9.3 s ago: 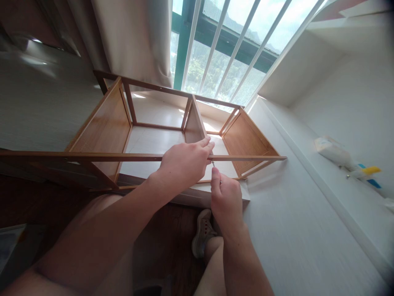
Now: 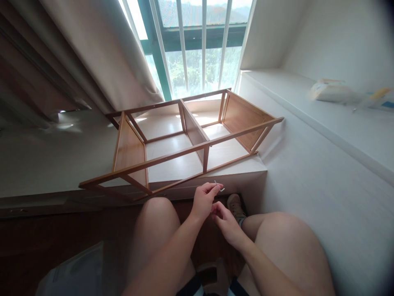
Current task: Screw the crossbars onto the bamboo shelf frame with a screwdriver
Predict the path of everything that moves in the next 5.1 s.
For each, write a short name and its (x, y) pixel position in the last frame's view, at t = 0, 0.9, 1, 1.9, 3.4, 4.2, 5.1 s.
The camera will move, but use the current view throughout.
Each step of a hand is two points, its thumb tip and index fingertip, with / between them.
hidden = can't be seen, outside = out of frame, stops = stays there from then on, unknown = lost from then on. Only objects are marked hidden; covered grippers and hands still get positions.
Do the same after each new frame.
small metal hex key screwdriver: (219, 186) (222, 164) (222, 153) (214, 152) (213, 147) stops
left hand: (220, 185)/(223, 186) (221, 172)/(226, 168) (222, 165)/(223, 156) (208, 144)/(215, 136) stops
right hand: (210, 214)/(211, 213) (225, 172)/(225, 185) (225, 160)/(231, 173) (218, 158)/(222, 168) (215, 151)/(220, 166) (214, 150)/(219, 166) (213, 151)/(221, 164)

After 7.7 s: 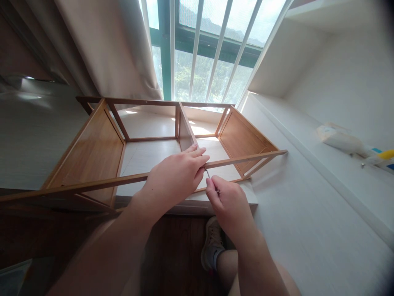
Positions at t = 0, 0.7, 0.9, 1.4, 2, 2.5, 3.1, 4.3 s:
right hand: (208, 182)/(215, 197) (210, 176)/(213, 197) (211, 177)/(213, 198) (205, 179)/(208, 200) (207, 182)/(212, 197) (207, 177)/(211, 197) (210, 179)/(213, 199) (217, 186)/(212, 210)

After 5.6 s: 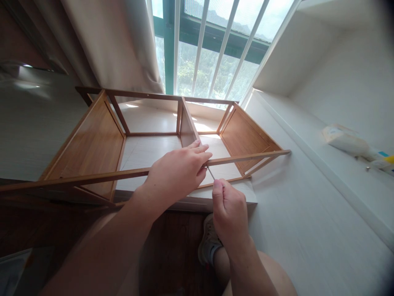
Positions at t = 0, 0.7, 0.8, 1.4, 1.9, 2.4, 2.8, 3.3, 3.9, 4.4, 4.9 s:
right hand: (217, 183)/(218, 201) (214, 183)/(222, 202) (214, 182)/(221, 201) (214, 177)/(221, 198) (214, 178)/(212, 201) (212, 180)/(213, 197) (211, 177)/(211, 198) (215, 178)/(223, 199) (215, 173)/(217, 195) (213, 174)/(213, 196) (214, 175)/(222, 194)

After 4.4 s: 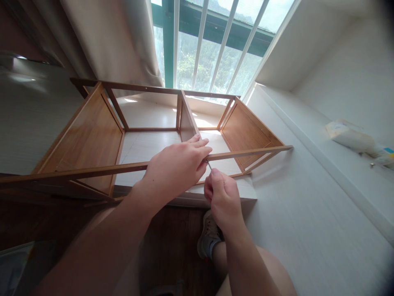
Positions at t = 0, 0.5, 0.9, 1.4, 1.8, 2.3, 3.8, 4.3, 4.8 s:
right hand: (213, 170)/(213, 191) (214, 171)/(222, 190) (213, 170)/(211, 190) (212, 172)/(211, 188) (212, 171)/(211, 188) (211, 170)/(206, 185) (215, 165)/(212, 187) (211, 168)/(212, 189) (209, 168)/(209, 188)

